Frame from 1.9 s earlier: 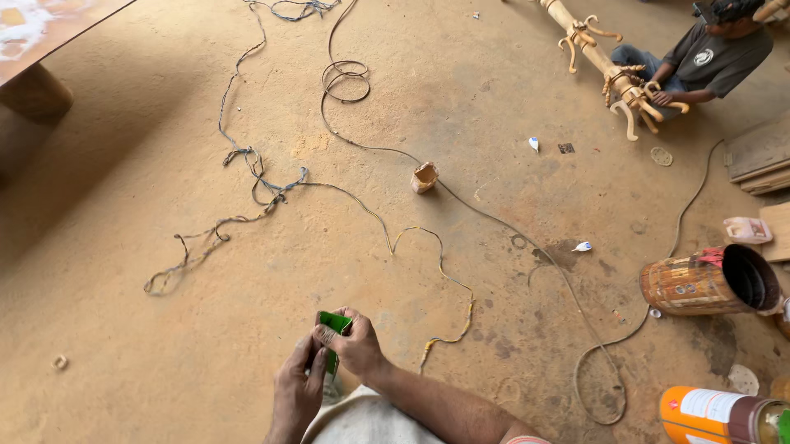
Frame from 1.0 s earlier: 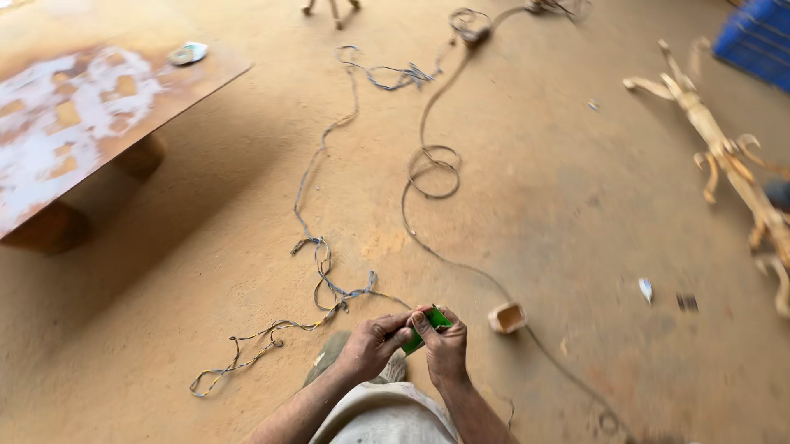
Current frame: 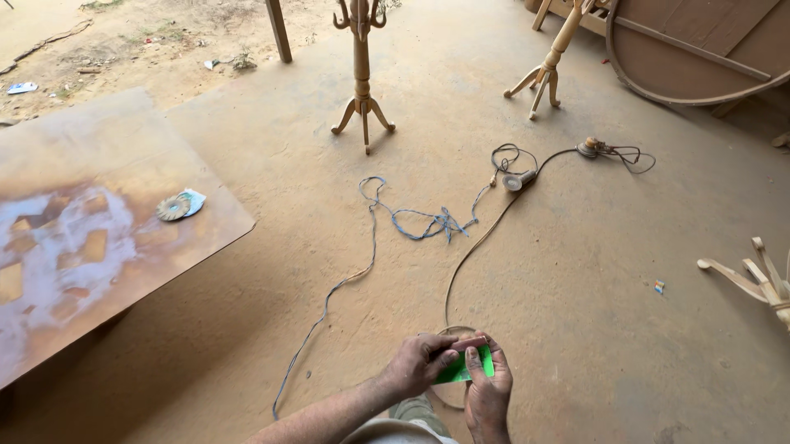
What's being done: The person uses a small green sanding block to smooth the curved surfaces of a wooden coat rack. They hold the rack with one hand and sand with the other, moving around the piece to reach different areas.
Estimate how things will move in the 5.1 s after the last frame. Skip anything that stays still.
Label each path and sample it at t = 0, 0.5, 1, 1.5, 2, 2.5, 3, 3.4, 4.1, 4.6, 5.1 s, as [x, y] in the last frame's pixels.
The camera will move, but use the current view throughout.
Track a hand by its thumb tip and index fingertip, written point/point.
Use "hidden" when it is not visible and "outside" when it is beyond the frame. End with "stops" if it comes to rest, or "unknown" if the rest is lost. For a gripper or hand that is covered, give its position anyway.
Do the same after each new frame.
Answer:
green-backed folded sandpaper block: [465, 360] [481, 204] [481, 96] [481, 25] outside outside outside outside outside hidden hidden
left hand: [455, 356]/[458, 338] [473, 202]/[469, 189] [476, 91]/[469, 83] [480, 19]/[481, 27] outside outside outside outside outside outside outside
right hand: [472, 348]/[478, 333] [476, 201]/[480, 194] [482, 104]/[486, 98] [482, 33]/[484, 21] outside outside outside outside outside outside outside

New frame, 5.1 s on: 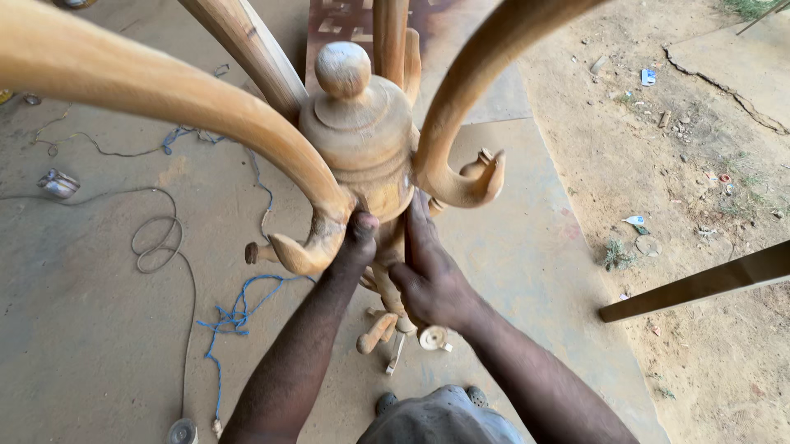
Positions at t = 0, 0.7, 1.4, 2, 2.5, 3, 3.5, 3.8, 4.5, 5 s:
green-backed folded sandpaper block: hidden [410, 204] [420, 209] [475, 219] [422, 219] [419, 263] [411, 181] [452, 229] [407, 207] [405, 202]
left hand: [375, 212]/[370, 201] [367, 209]/[369, 203] [350, 217]/[350, 208] [359, 211]/[347, 184] [367, 214]/[353, 182] [385, 205]/[362, 175] [382, 212]/[356, 173] [384, 213]/[357, 172] [387, 219]/[357, 168] [389, 213]/[353, 162]
right hand: [402, 255]/[414, 180] [422, 246]/[414, 171] [423, 243]/[410, 176] [473, 240]/[458, 205] [431, 193]/[417, 201] [418, 248]/[420, 258] [418, 206]/[426, 196] [435, 224]/[441, 215] [419, 215]/[426, 212] [396, 221]/[390, 206]

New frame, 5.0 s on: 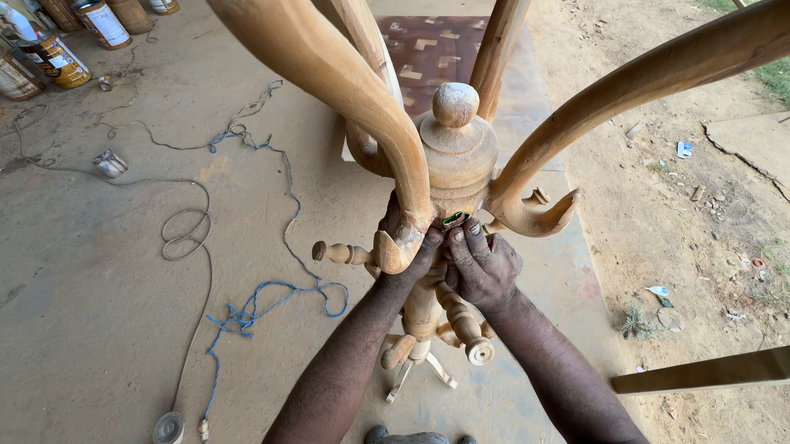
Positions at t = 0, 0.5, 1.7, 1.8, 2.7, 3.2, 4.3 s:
green-backed folded sandpaper block: [456, 228] [453, 200] [453, 201] [453, 199] [475, 209] [479, 223] [477, 302]
left hand: [438, 236]/[409, 185] [443, 229]/[412, 186] [440, 223]/[416, 190] [438, 224]/[414, 192] [432, 225]/[413, 202] [422, 219]/[412, 198] [491, 329]/[466, 287]
right hand: [442, 245]/[443, 229] [453, 233]/[458, 212] [447, 236]/[449, 216] [448, 234]/[456, 212] [470, 243]/[484, 220] [467, 250]/[480, 226] [481, 344]/[474, 302]

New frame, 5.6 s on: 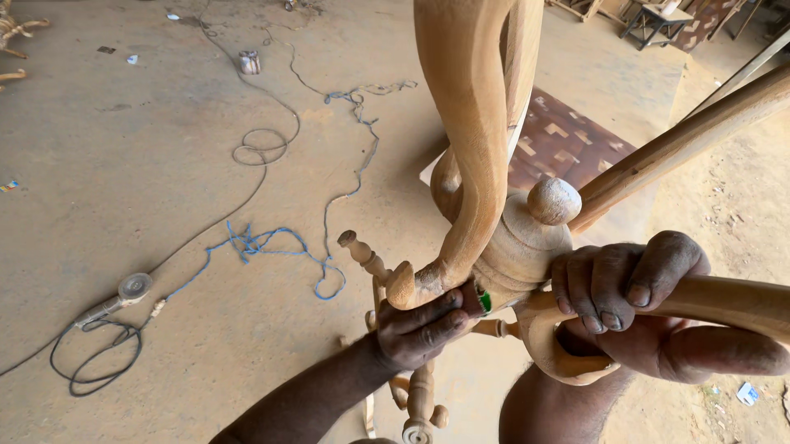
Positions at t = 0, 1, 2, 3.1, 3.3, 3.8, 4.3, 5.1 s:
green-backed folded sandpaper block: [469, 302] [496, 295] [530, 311] [518, 248] [484, 272] [557, 226] [602, 187] [434, 156]
left hand: [477, 318]/[476, 321] [465, 326]/[487, 298] [498, 338]/[532, 306] [498, 282]/[516, 250] [458, 306]/[486, 277] [526, 269]/[556, 229] [559, 254]/[615, 177] [437, 220]/[463, 154]
right hand: [770, 361]/[642, 302] [717, 344]/[625, 288] [711, 342]/[618, 304] [671, 337]/[594, 290] [672, 339]/[586, 288] [669, 331]/[578, 276] [652, 324]/[572, 280] [460, 300]/[476, 280]

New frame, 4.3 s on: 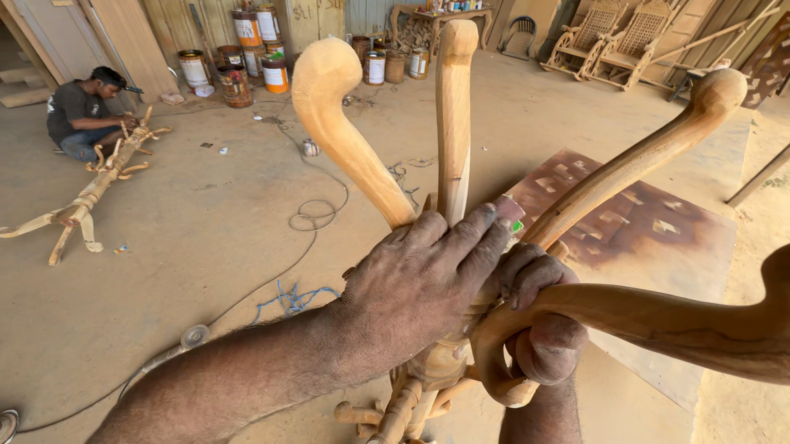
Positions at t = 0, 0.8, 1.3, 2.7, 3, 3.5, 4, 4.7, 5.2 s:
green-backed folded sandpaper block: [505, 216] [408, 205] [419, 188] [482, 236] [466, 212] [468, 245] [481, 249] [432, 300] [393, 333]
left hand: [482, 273]/[509, 206] [416, 259]/[435, 203] [405, 247]/[420, 222] [437, 288]/[454, 238] [453, 272]/[461, 215] [455, 313]/[474, 263] [469, 313]/[491, 262] [398, 354]/[421, 303] [388, 358]/[404, 339]
right hand: [559, 331]/[514, 303] [407, 315]/[427, 301] [405, 300]/[420, 276] [524, 261]/[528, 259] [526, 266]/[528, 262] [513, 268]/[518, 264] [531, 266]/[531, 264] [515, 256]/[518, 258] [514, 265]/[520, 258]

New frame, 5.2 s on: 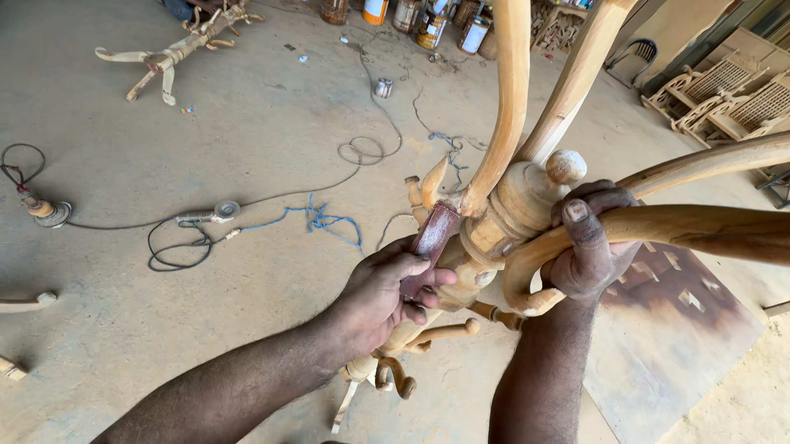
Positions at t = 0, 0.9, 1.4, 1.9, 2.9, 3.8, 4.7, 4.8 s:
green-backed folded sandpaper block: [431, 244] [462, 210] [450, 261] [467, 214] [427, 214] [446, 156] [442, 167] [435, 197]
left hand: [419, 260]/[436, 254] [455, 201]/[461, 200] [444, 282]/[443, 256] [448, 240]/[446, 232] [414, 237]/[413, 216] [442, 200]/[438, 163] [434, 198]/[437, 152] [438, 211]/[442, 166]
right hand: [575, 214]/[580, 214] [549, 195]/[558, 196] [548, 209]/[554, 216] [550, 216]/[559, 223] [552, 222]/[558, 230] [539, 210]/[546, 219] [532, 208]/[540, 214] [528, 206]/[541, 210]

